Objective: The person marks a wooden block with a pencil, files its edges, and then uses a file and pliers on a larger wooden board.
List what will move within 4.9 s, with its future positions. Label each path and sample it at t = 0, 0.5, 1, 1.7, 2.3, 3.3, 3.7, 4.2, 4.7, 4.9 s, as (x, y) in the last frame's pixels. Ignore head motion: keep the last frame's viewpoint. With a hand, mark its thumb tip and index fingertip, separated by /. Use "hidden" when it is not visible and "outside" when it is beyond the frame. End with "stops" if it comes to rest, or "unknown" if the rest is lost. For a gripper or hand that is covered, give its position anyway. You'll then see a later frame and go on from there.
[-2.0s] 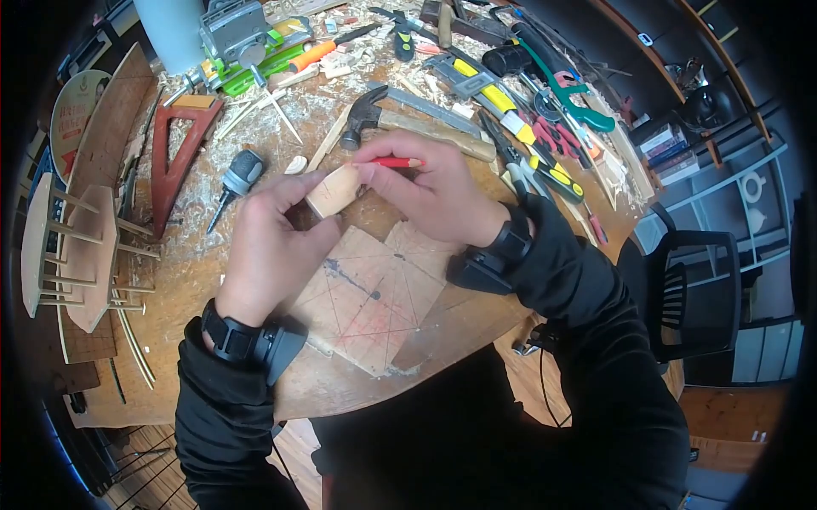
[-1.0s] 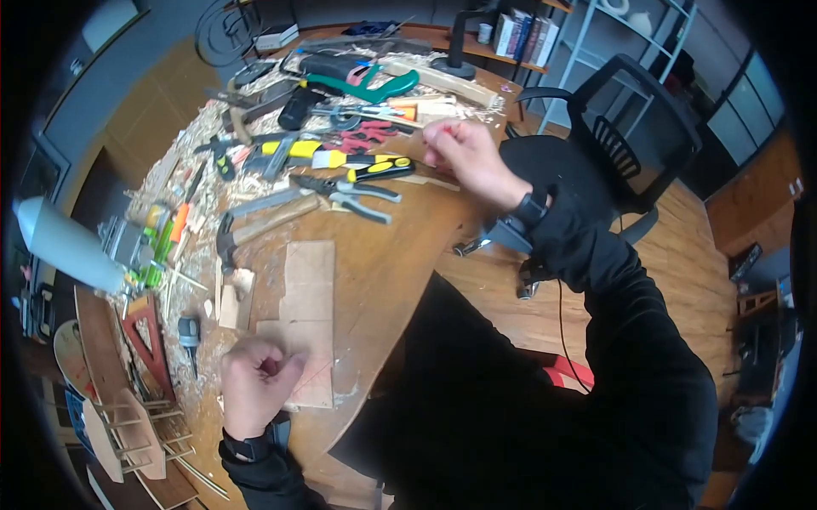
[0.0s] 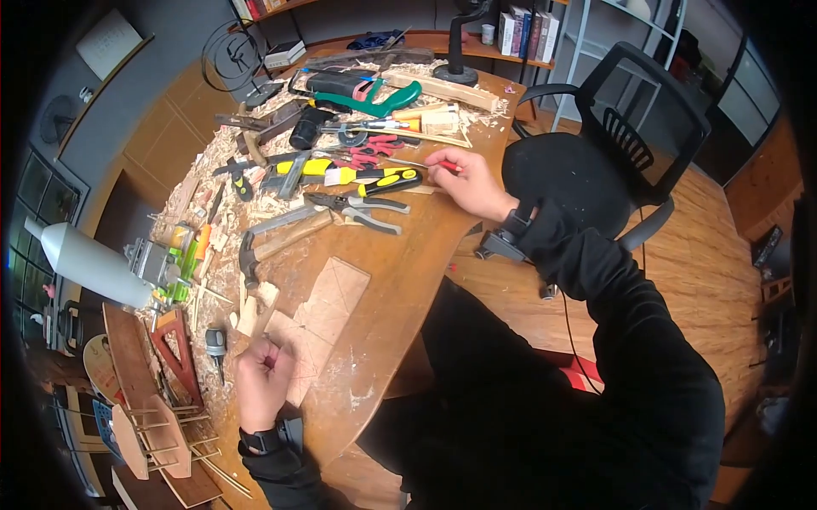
red pencil: (448, 166) hidden hidden (261, 332) (250, 311) (258, 326) (261, 329) (262, 322) stops
carved wooden block with stepped end: (440, 121) (434, 120) (420, 115) (262, 342) (262, 341) (265, 340) stops
left hand: (284, 347)/(277, 366) (284, 353)/(279, 363) (270, 364)/(263, 371) (238, 366)/(226, 360) (273, 360)/(246, 333) stops
right hand: (432, 168)/(425, 164) (437, 127)/(433, 106) (417, 129)/(414, 100) (269, 352)/(245, 330) (247, 325)/(246, 326) (259, 338)/(256, 337) (260, 340)/(258, 339) (260, 334)/(256, 334) stops

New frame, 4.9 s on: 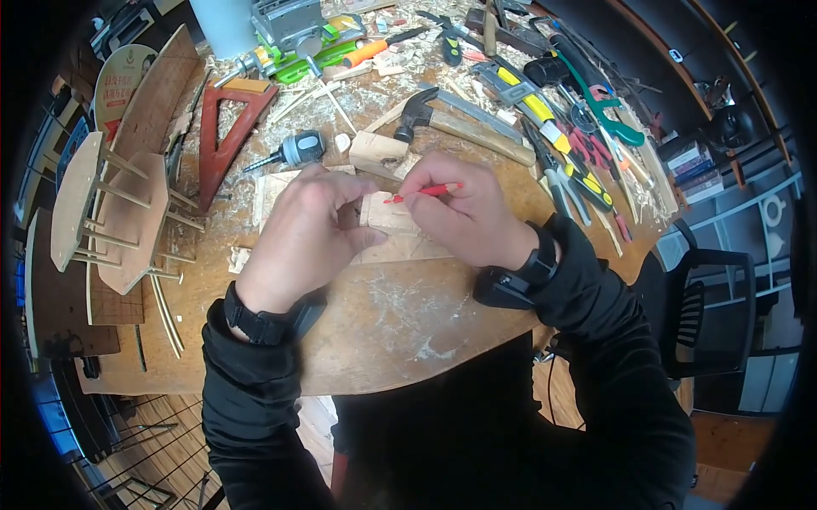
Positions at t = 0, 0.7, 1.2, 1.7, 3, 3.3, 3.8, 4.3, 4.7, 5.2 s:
carved wooden block with stepped end: (388, 212) (389, 212) (389, 213) (391, 213) (388, 197) (385, 188) (378, 184) (386, 174) (373, 158) (370, 162)
left hand: (371, 238)/(370, 192) (371, 239)/(369, 193) (372, 239)/(369, 192) (374, 241)/(371, 192) (381, 226)/(366, 190) (371, 216)/(363, 177) (363, 197)/(365, 162) (380, 199)/(363, 157) (360, 187)/(342, 140) (364, 188)/(343, 133)
right hand: (410, 204)/(408, 198) (408, 197)/(405, 194) (410, 202)/(411, 196) (415, 197)/(414, 192) (612, 179)/(614, 181) (603, 175)/(606, 177) (606, 175)/(605, 174) (533, 162)/(531, 144) (380, 183)/(367, 141) (387, 190)/(376, 135)

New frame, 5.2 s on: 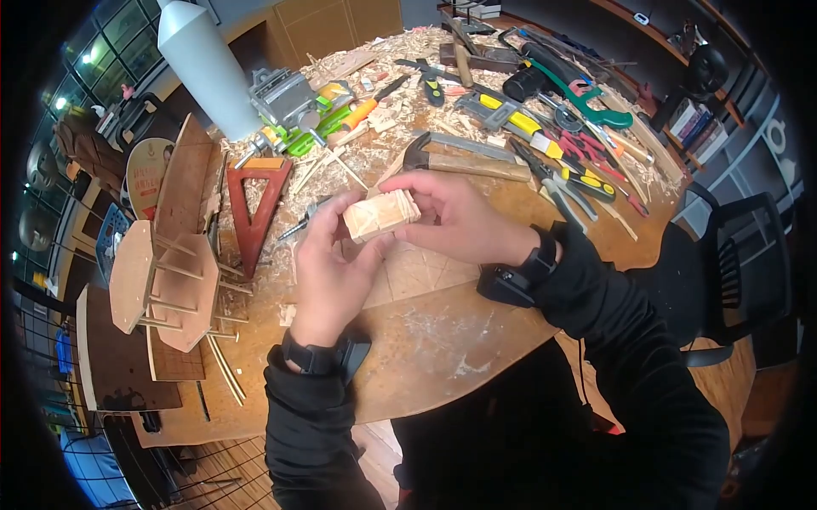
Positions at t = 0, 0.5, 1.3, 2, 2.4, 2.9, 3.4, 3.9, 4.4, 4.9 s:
carved wooden block with stepped end: (380, 214) (382, 216) (388, 210) (389, 212) (390, 217) (391, 214) (396, 210) (400, 215) stops
left hand: (381, 237)/(353, 195) (376, 235)/(354, 190) (376, 224)/(358, 192) (391, 233)/(362, 192) (392, 232)/(361, 193) (385, 228)/(363, 194) (389, 234)/(364, 197) (388, 243)/(367, 211) (386, 246)/(366, 216) (386, 247)/(367, 217)
right hand: (398, 235)/(379, 191) (400, 240)/(384, 190) (397, 248)/(389, 193) (401, 245)/(389, 190) (403, 245)/(387, 189) (407, 242)/(389, 191) (416, 226)/(392, 175) (417, 223)/(400, 191) (417, 228)/(404, 201) (419, 228)/(404, 200)

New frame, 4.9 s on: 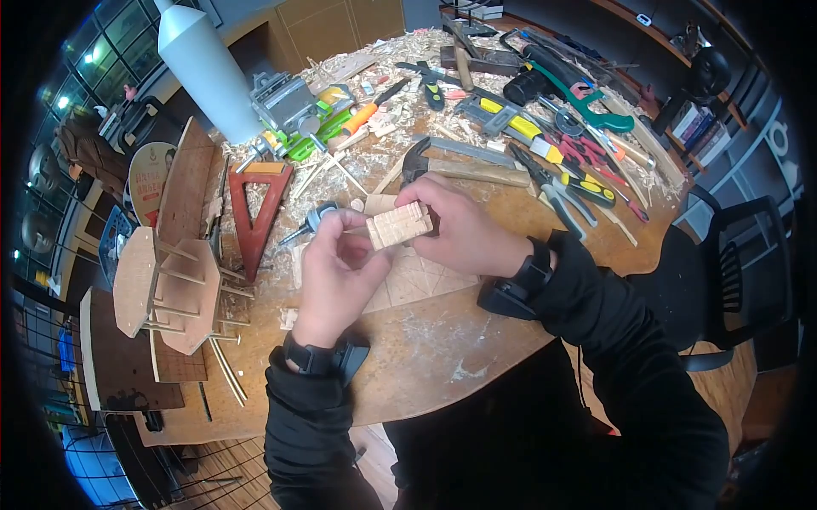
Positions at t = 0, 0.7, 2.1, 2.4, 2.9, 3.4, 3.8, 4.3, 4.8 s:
carved wooden block with stepped end: (400, 224) (400, 226) (400, 230) (401, 231) (401, 243) stops
left hand: (385, 253)/(366, 224) (386, 254)/(368, 223) (386, 256)/(373, 226) (388, 257)/(373, 226) (391, 266)/(382, 236) stops
right hand: (417, 235)/(402, 207) (417, 238)/(402, 210) (418, 244)/(402, 218) (417, 245)/(403, 219) (419, 253)/(400, 227) stops

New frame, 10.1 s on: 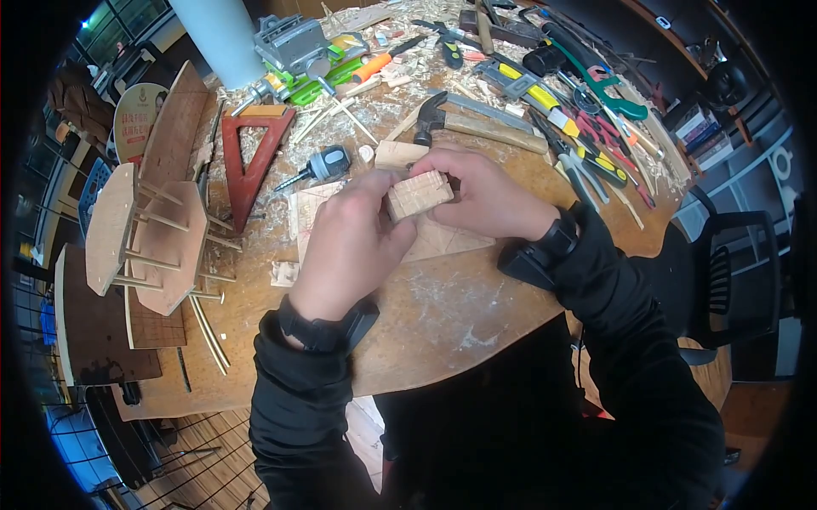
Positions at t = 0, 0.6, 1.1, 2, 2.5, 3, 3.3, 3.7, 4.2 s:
right hand: (434, 207)/(418, 178) (433, 207)/(419, 178) (432, 207)/(418, 178) (432, 208)/(417, 179) (433, 209)/(416, 179) (432, 210)/(417, 180) (431, 210)/(416, 179) (432, 209)/(417, 178) (434, 178)/(429, 155)

